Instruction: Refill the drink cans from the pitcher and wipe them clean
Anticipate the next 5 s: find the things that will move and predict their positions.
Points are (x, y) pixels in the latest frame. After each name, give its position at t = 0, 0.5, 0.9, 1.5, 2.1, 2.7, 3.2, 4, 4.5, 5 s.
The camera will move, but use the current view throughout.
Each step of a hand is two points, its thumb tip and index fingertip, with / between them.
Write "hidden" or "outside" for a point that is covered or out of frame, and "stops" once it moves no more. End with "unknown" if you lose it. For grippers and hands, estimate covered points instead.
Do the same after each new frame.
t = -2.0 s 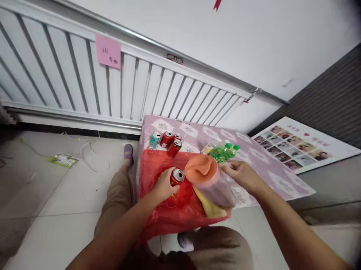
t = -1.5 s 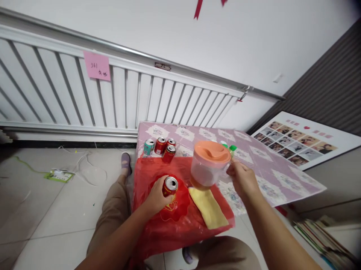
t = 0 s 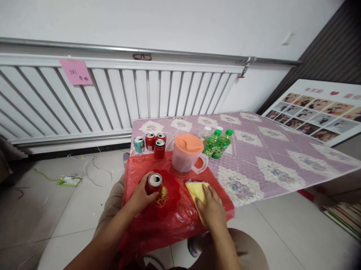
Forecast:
yellow cloth: (197, 197) (183, 203) (160, 179) (162, 185) (160, 217) (164, 197) (161, 194) (165, 198) (166, 202) (165, 203)
right hand: (200, 197)/(203, 185) (189, 192)/(192, 177) (166, 181)/(159, 167) (167, 192)/(161, 179) (171, 213)/(161, 194) (166, 186)/(171, 175) (165, 185)/(169, 177) (167, 187)/(174, 178) (168, 191)/(173, 182) (166, 192)/(171, 185)

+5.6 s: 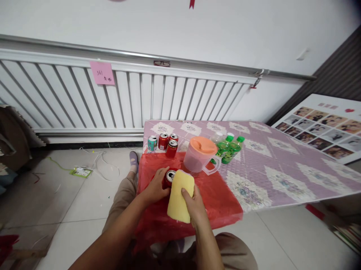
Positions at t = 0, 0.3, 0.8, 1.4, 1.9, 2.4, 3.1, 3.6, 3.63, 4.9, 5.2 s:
yellow cloth: (180, 197) (180, 197) (179, 197) (182, 199) (181, 198) (187, 200) (188, 202) (183, 202) (183, 201) (183, 200) (181, 203)
left hand: (171, 189)/(170, 168) (172, 188)/(168, 169) (171, 187)/(168, 169) (171, 189)/(171, 171) (172, 188)/(169, 169) (165, 185)/(163, 163) (169, 191)/(165, 168) (168, 193)/(168, 170) (167, 192)/(167, 170) (172, 190)/(168, 169) (169, 188)/(165, 168)
right hand: (182, 187)/(184, 181) (182, 186)/(185, 182) (180, 187)/(183, 183) (183, 190)/(185, 186) (182, 188)/(184, 184) (190, 189)/(190, 186) (189, 190)/(190, 187) (184, 189)/(182, 185) (184, 190)/(182, 185) (187, 188)/(189, 182) (183, 191)/(183, 187)

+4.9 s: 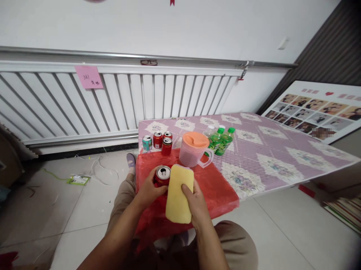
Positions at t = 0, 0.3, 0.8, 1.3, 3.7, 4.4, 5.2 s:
yellow cloth: (179, 194) (178, 197) (178, 198) (181, 195) (177, 202) (179, 196) (173, 204)
left hand: (168, 186)/(163, 167) (164, 184)/(160, 165) (162, 181)/(159, 163) (165, 186)/(158, 165) (154, 182)/(157, 164) (163, 185)/(158, 166) (160, 182)/(158, 165)
right hand: (182, 182)/(184, 176) (179, 185)/(179, 182) (180, 185)/(177, 186) (182, 183)/(181, 178) (175, 187)/(172, 195) (180, 184)/(181, 180) (173, 184)/(166, 193)

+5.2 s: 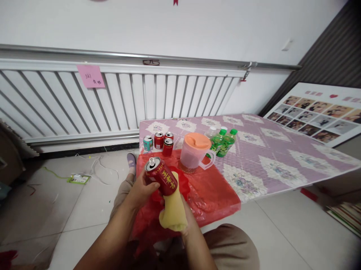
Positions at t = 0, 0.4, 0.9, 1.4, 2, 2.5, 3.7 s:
red can with yellow lettering: (161, 175) (155, 167) (164, 174) (173, 177) (189, 177) (203, 178) (238, 154)
yellow cloth: (173, 206) (188, 202) (203, 198) (199, 194) (206, 193) stops
left hand: (161, 183)/(159, 166) (159, 173)/(149, 157) (166, 180)/(160, 166) (172, 184)/(166, 168) (186, 187)/(179, 169) (195, 193)/(185, 170) (154, 201)/(158, 190)

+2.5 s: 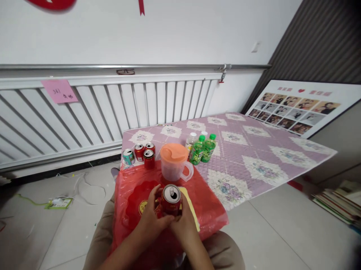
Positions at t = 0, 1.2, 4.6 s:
red can with yellow lettering: (171, 201) (218, 158) (210, 158)
left hand: (170, 214)/(160, 187) (133, 224)/(137, 210) (147, 166)/(151, 155)
right hand: (167, 211)/(174, 189) (212, 164)/(218, 158) unknown

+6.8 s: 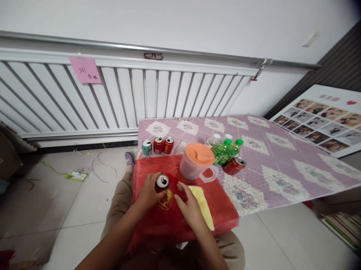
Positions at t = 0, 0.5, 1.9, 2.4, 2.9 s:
clear pitcher with orange lid: (196, 162) (196, 162) (202, 152) (198, 167) (191, 185)
right hand: (177, 194)/(179, 182) (214, 177)/(215, 173) (228, 151)/(225, 161) unknown

